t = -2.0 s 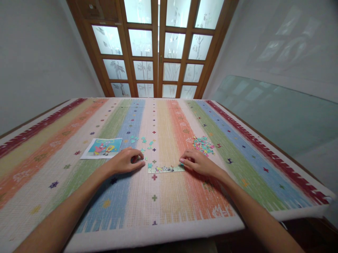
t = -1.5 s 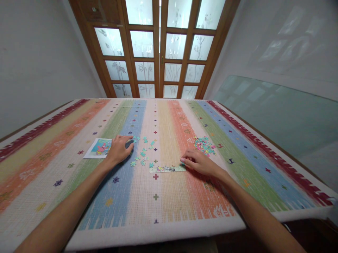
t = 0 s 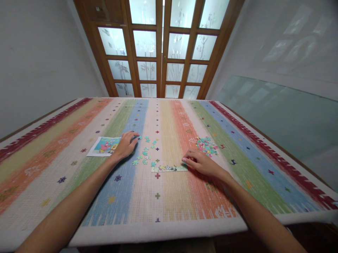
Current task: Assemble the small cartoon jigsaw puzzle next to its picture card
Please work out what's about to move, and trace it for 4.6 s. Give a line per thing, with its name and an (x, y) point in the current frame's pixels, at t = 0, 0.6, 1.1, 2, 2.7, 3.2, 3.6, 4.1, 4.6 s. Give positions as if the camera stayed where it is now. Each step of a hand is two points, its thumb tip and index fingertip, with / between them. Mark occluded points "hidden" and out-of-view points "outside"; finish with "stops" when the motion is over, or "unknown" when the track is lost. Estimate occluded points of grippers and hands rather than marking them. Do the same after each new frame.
turquoise puzzle piece: (145, 153) (145, 153) (146, 153) (153, 159) stops
left hand: (137, 139)/(139, 137) (144, 154)/(146, 155) (145, 155)/(144, 154) (154, 157)/(154, 160) (155, 158)/(154, 160) (155, 159)/(154, 160) (154, 157)/(153, 159) (148, 156)/(148, 158) (154, 166)/(153, 164)
right hand: (183, 160)/(184, 165) (184, 160)/(184, 165) (188, 154)/(184, 158) (188, 155)/(184, 160) stops

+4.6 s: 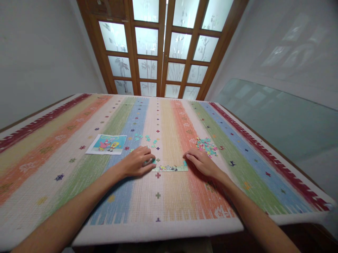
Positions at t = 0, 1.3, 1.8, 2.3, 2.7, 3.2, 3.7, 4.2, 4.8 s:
turquoise puzzle piece: (155, 141) (178, 147) (185, 150) stops
left hand: (155, 165)/(154, 164) (137, 142)/(137, 147) (129, 137)/(133, 136) (132, 141)/(133, 134) (135, 142)/(134, 132) (135, 142)/(135, 131) (131, 143)/(136, 132) (132, 144)/(135, 141) (137, 143)/(138, 141)
right hand: (187, 155)/(185, 161) (180, 148)/(177, 147) (185, 151)/(183, 151) stops

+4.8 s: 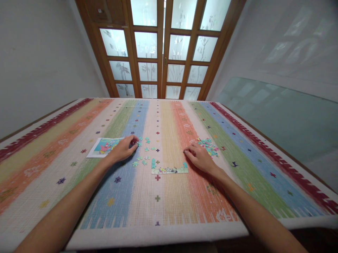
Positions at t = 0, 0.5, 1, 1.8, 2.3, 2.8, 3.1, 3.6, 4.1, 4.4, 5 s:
turquoise puzzle piece: (147, 141) (150, 143) (161, 151) (165, 156) (174, 156) (173, 156) (173, 157) (174, 158) (176, 157) (182, 158) (184, 160)
turquoise puzzle piece: hidden hidden hidden (152, 150) (152, 153) (154, 155) stops
left hand: (136, 146)/(138, 144) (142, 147)/(148, 145) (154, 154)/(160, 153) (152, 154)/(153, 149) (151, 154)/(151, 154) (153, 156)/(154, 156) (154, 156)/(155, 157) (153, 156)/(153, 158) (151, 151)/(149, 158) (150, 157)/(157, 155) (158, 171)/(154, 164)
right hand: (186, 152)/(184, 155) (185, 152)/(184, 156) (177, 158)/(171, 155) (170, 172)/(162, 163) (179, 159)/(175, 160) (175, 158)/(175, 159) (177, 157)/(175, 159) (176, 158)/(176, 160) (178, 157)/(179, 158) (184, 158)/(182, 160) (183, 159)/(183, 162)

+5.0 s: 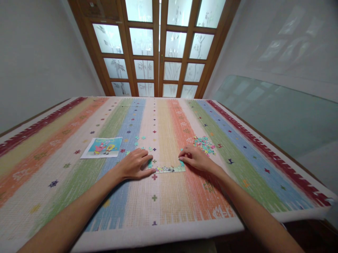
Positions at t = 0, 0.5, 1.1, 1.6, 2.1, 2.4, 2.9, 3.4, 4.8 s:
left hand: (155, 170)/(150, 163) (155, 169)/(150, 164) (155, 170)/(150, 164) (156, 169)/(151, 164) (155, 170)/(150, 164) (155, 170)/(150, 164) (155, 170)/(150, 163) (143, 153)/(144, 149) (135, 150)/(142, 142)
right hand: (180, 158)/(180, 161) (185, 150)/(183, 150) (185, 153)/(185, 152) (180, 154)/(181, 155) (181, 155)/(180, 154) (182, 158)/(179, 157) (183, 168)/(177, 154) (183, 172)/(177, 155) (179, 169)/(178, 158)

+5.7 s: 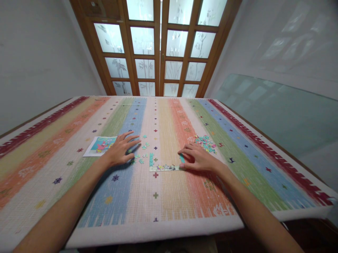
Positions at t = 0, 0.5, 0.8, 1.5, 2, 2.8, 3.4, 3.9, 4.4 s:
turquoise puzzle piece: hidden (137, 142) (137, 142) (137, 143) (136, 144) (135, 145) (164, 166) (182, 149) (179, 150)
left hand: (132, 153)/(141, 143) (125, 143)/(132, 140) (130, 145)/(139, 143) (135, 148)/(143, 149) (131, 146)/(138, 142) (135, 147)/(134, 147) (163, 167)/(159, 168) (145, 151)/(146, 152) (132, 143)/(134, 144)
right hand: (180, 167)/(179, 157) (180, 167)/(178, 157) (180, 167)/(178, 156) (180, 167)/(179, 156) (180, 167)/(178, 157) (179, 163)/(176, 151) (166, 170)/(163, 168) (182, 150)/(180, 150) (180, 150)/(178, 151)

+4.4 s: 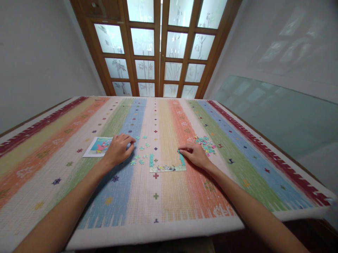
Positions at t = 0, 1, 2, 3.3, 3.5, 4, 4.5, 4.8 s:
left hand: (132, 144)/(134, 145) (134, 146)/(136, 146) (130, 144)/(132, 144) (130, 140)/(132, 140) (130, 136)/(130, 142) (129, 135)/(132, 144) (136, 144)/(140, 142) (139, 150)/(143, 147)
right hand: (180, 150)/(178, 151) (182, 150)/(179, 151) (181, 166)/(178, 157) (181, 171)/(178, 157) stops

